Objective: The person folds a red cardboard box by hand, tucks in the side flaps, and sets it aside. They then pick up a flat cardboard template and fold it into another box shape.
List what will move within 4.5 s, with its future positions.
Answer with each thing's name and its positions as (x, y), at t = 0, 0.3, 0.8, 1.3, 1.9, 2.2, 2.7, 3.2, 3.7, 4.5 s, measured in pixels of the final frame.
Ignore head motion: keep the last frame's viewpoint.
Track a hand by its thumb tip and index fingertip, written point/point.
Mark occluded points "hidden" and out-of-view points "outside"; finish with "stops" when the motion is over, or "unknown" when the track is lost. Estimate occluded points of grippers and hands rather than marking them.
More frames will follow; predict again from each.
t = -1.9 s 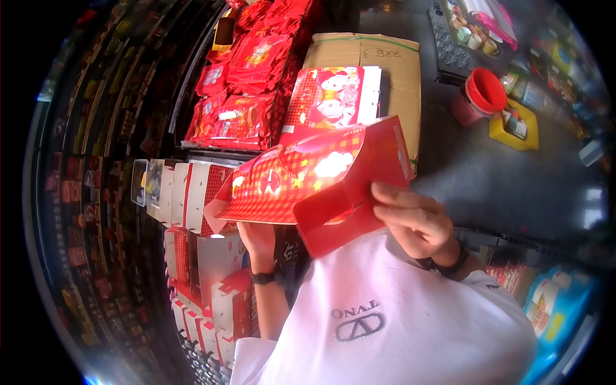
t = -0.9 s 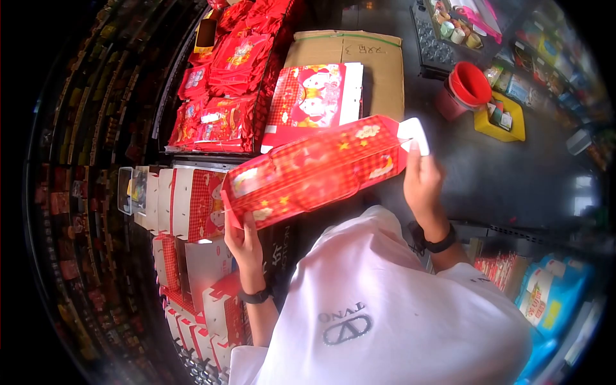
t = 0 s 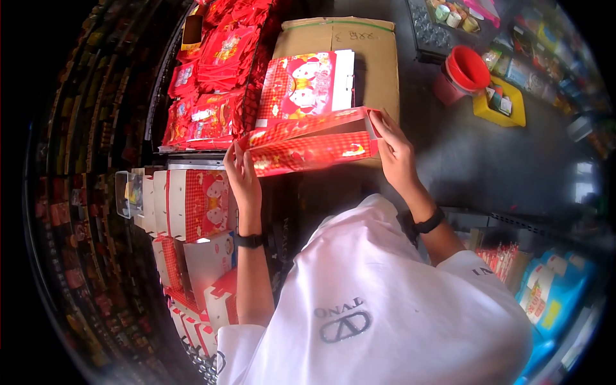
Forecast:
red patterned cardboard gift box: (310, 142) (317, 141) (326, 133) (329, 133) (333, 136) (337, 135) (337, 135) (334, 139) stops
left hand: (247, 154)/(235, 144) (270, 132)/(250, 122) (290, 125)/(258, 110) (352, 138)/(353, 128) (354, 138)/(354, 126) (355, 134)/(353, 119) (360, 125)/(363, 113) (356, 125)/(357, 122) (359, 117)/(356, 116) (358, 128)/(356, 123)
right hand: (381, 136)/(373, 112) (373, 137)/(376, 113) (372, 139)/(373, 115) (373, 143)/(374, 123) (379, 140)/(379, 118) (383, 132)/(384, 111) (397, 124)/(392, 125) (397, 123)/(393, 131) (390, 114)/(387, 121) (394, 124)/(394, 134)

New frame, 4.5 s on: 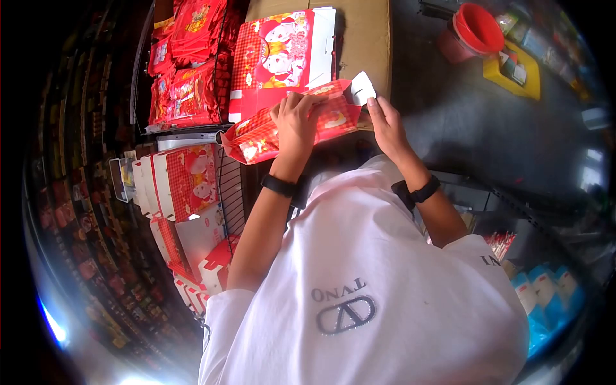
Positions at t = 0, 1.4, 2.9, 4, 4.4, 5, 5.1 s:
red patterned cardboard gift box: (295, 122) (293, 105) (292, 105) (290, 113) (287, 115) (281, 116) (272, 124)
left hand: (324, 106)/(321, 100) (334, 64)/(325, 60) (328, 64)/(324, 64) (331, 72)/(331, 72) (331, 74)/(326, 75) (313, 90)/(314, 80) (310, 97)/(310, 85)
right hand: (369, 101)/(371, 111) (361, 75)/(359, 69) (361, 64)/(365, 70) (352, 70)/(357, 75) (348, 71)/(351, 72) (347, 81)/(345, 57) (323, 96)/(309, 73)

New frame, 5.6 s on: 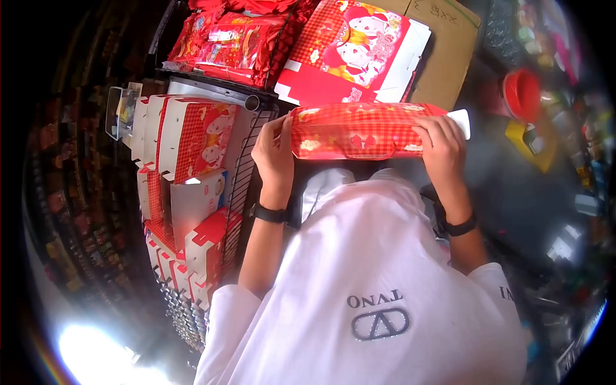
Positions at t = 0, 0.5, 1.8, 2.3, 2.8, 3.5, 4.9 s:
red patterned cardboard gift box: (368, 132) (340, 121) (347, 125) (349, 126) (349, 129) (365, 133) (367, 136)
left hand: (288, 120)/(282, 119) (273, 114)/(272, 111) (311, 123)/(295, 96) (310, 117)/(305, 106) (321, 130)/(328, 112) (354, 136)/(366, 130) (359, 144)/(369, 140)
right hand: (419, 127)/(421, 122) (340, 119)/(329, 103) (356, 134)/(345, 116) (358, 141)/(349, 125) (359, 142)/(352, 128) (396, 152)/(391, 141) (390, 163)/(385, 145)

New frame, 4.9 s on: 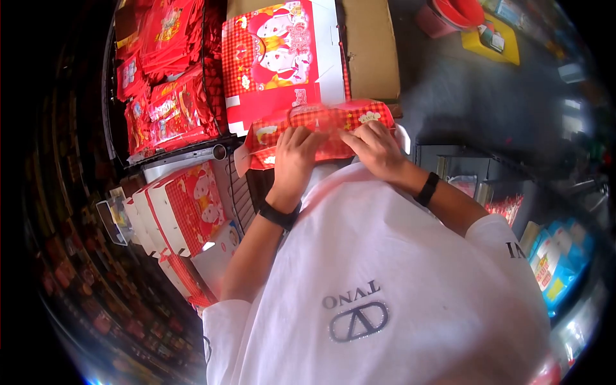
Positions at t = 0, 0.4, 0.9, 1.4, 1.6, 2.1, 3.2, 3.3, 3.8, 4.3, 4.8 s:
red patterned cardboard gift box: (321, 133) (318, 134) (309, 138) (259, 81) (239, 35) (266, 2) (267, 4) (267, 4) (265, 2) (262, 2) (269, 1)
left hand: (319, 144)/(324, 135) (298, 155)/(304, 146) (287, 154)/(295, 141) (231, 83)/(236, 70) (218, 49)/(223, 42) (235, 4)/(235, 2) (237, 1)/(237, 2) (236, 1)/(237, 2) (229, 10)/(228, 6) (228, 9)/(222, 9) (259, 2)/outside
right hand: (357, 145)/(341, 131) (358, 150)/(343, 136) (351, 144)/(336, 134) (314, 63)/(285, 52) (285, 22)/(271, 16) outside outside outside outside outside outside

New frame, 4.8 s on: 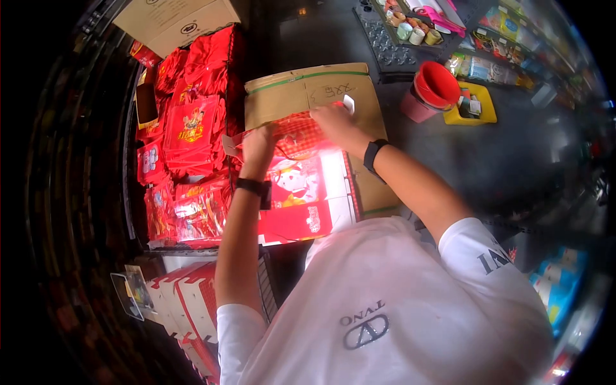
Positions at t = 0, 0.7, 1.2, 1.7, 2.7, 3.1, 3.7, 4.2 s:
left hand: (283, 136)/(276, 129) (286, 129)/(288, 132) (291, 128)/(290, 128) (305, 119)/(305, 120) (335, 115)/(335, 114) stops
right hand: (320, 118)/(317, 119) (320, 115)/(318, 118) (321, 116)/(319, 117) (332, 133)/(332, 119) (333, 122)/(343, 110) (342, 125)/(347, 119) (348, 115)/(347, 113) (351, 115)/(351, 116)

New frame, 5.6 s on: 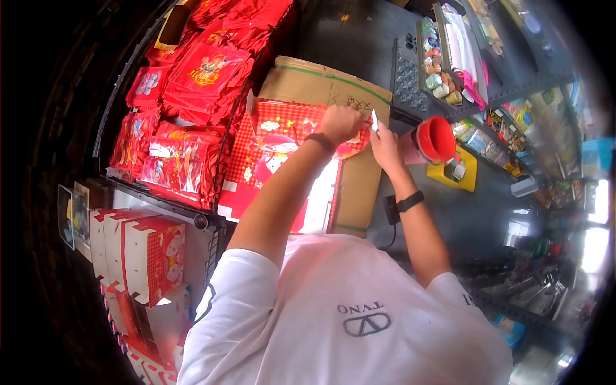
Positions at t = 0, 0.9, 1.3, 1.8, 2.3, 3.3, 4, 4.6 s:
left hand: (361, 125)/(356, 121) (362, 126)/(359, 121) (365, 123)/(363, 109) (368, 114)/(368, 110) (300, 126)/(300, 114) (252, 119)/(246, 108) (250, 116)/(245, 96) (249, 117)/(244, 94)
right hand: (372, 131)/(373, 121) (367, 128)/(369, 115) (365, 124)/(364, 113) (376, 127)/(372, 116) (389, 119)/(392, 112) (263, 110)/(267, 103) (267, 106)/(266, 102) (267, 106)/(266, 103)

